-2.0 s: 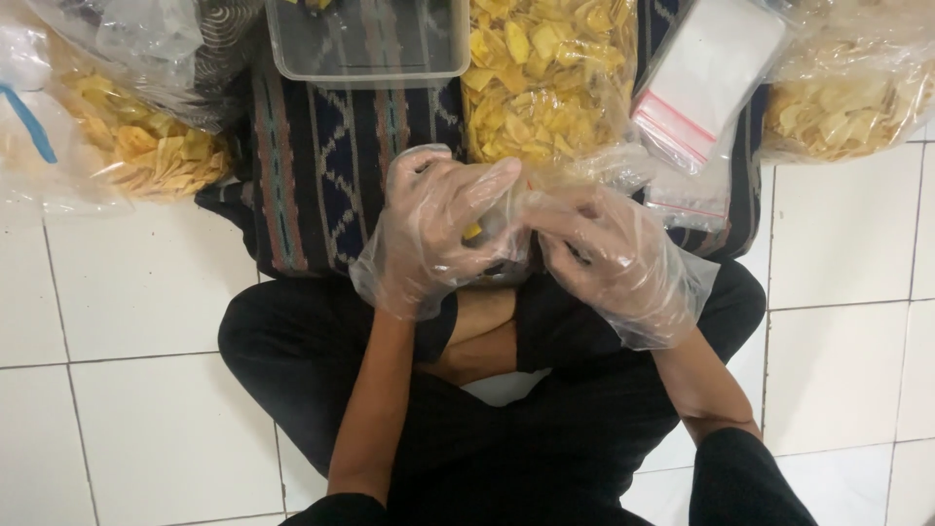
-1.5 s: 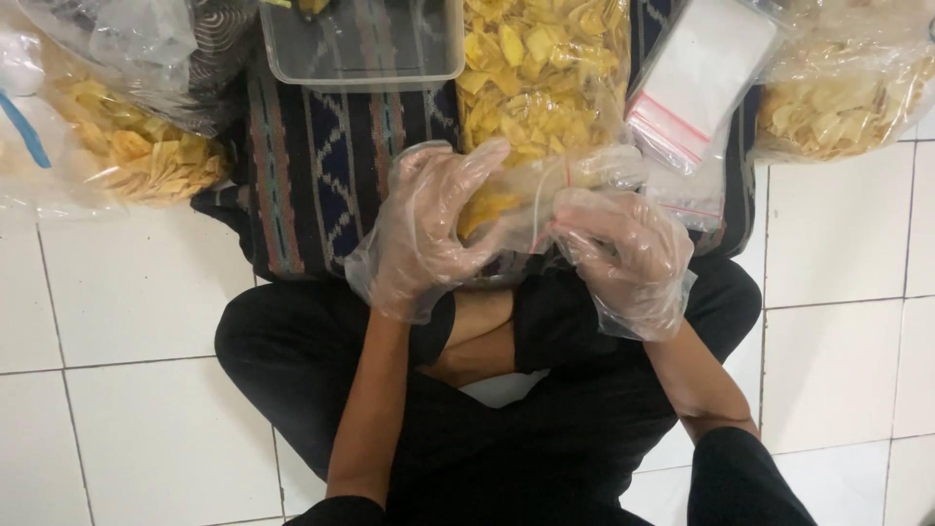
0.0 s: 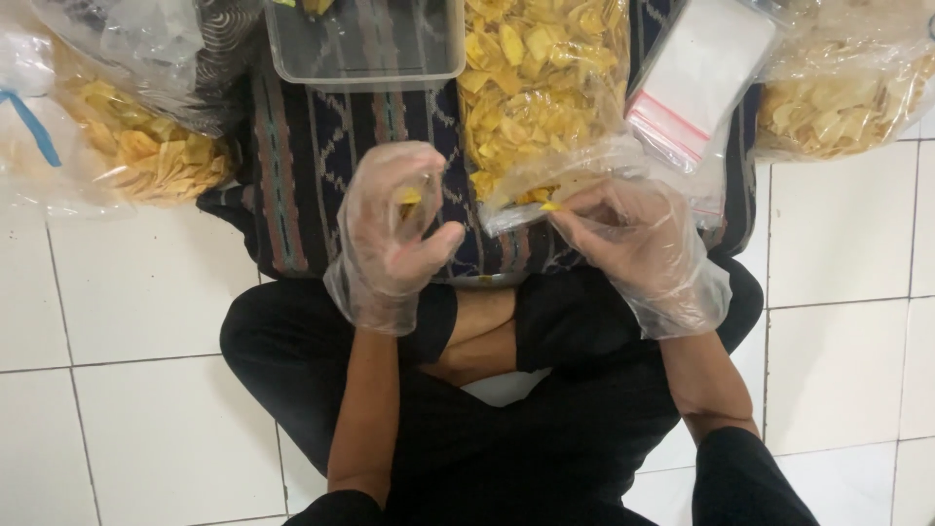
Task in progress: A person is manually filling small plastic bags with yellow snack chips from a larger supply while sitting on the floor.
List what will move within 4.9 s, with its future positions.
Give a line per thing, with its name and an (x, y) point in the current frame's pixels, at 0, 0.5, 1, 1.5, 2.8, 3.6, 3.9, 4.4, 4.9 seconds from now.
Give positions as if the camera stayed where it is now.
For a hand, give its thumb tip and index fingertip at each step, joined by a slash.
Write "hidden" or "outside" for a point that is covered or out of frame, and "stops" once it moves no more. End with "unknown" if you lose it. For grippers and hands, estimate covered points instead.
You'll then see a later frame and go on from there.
small clear zip bag with red seal: (413, 205) (496, 224) (496, 229) (501, 234) (476, 232) hidden hidden hidden (481, 215)
single yellow snack chip: (549, 206) (527, 228) (519, 225) hidden hidden hidden hidden hidden hidden
left hand: (464, 223)/(428, 158) (518, 210)/(509, 184) (538, 220)/(528, 184) (526, 222)/(515, 189) (519, 261)/(510, 192) (500, 239)/(503, 214) (498, 231)/(493, 223) (503, 224)/(488, 229) (507, 211)/(489, 170)
right hand: (546, 215)/(556, 207) (543, 237)/(567, 223) (530, 237)/(543, 213) (551, 234)/(546, 227) (495, 239)/(513, 232) (472, 272)/(469, 254) (482, 258)/(471, 257) (470, 248)/(473, 254) (552, 241)/(557, 234)

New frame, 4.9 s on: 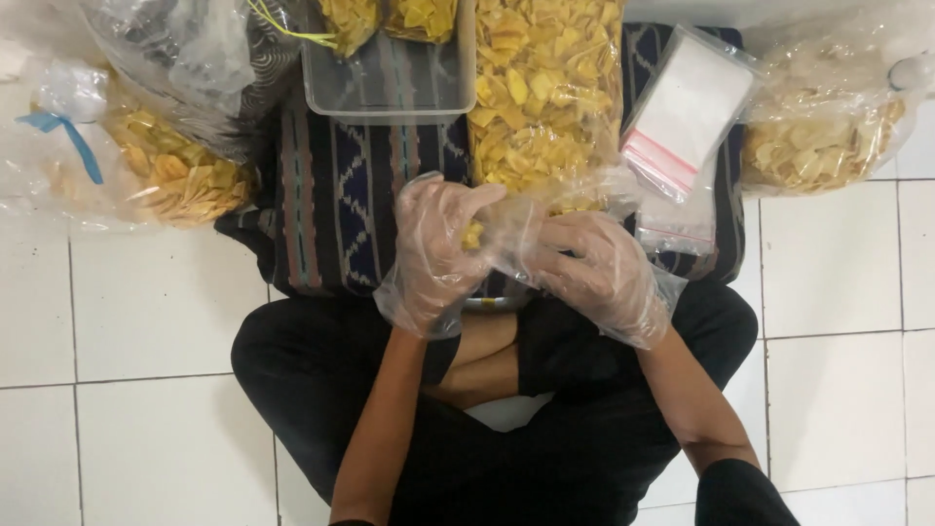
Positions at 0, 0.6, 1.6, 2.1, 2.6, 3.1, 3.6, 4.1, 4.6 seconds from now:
small clear zip bag with red seal: (488, 237) (478, 254) (450, 213) stops
left hand: (515, 229)/(500, 191) (520, 260)/(497, 214) (482, 203)/(449, 167) (477, 202)/(457, 167) stops
right hand: (554, 266)/(558, 259) (531, 280)/(505, 284) (509, 207)/(519, 139) (483, 165)/(512, 71) (490, 145)/(530, 103) (497, 164)/(527, 121) (493, 161)/(509, 118) (514, 172)/(525, 129) (506, 150)/(505, 116)

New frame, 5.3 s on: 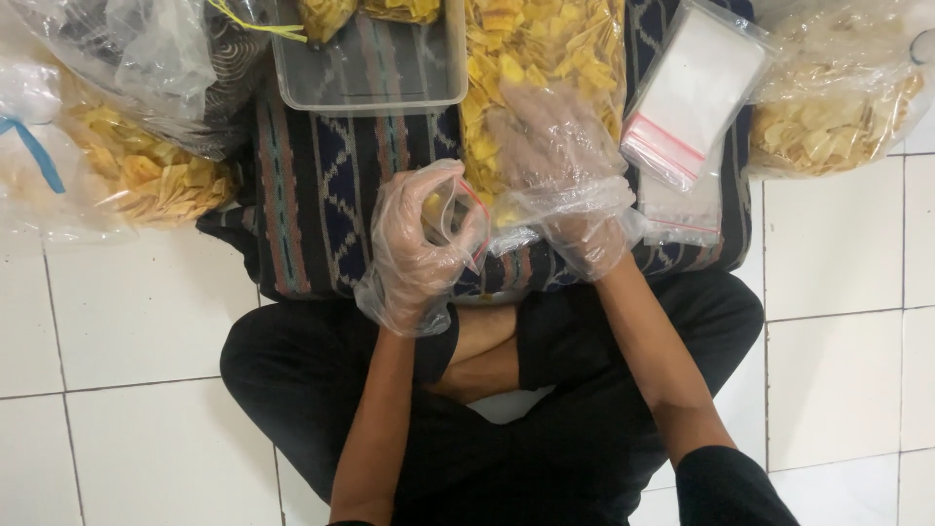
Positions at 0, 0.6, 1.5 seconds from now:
right hand: (487, 151)/(492, 111) (492, 206)/(513, 104) (499, 120)/(520, 94)

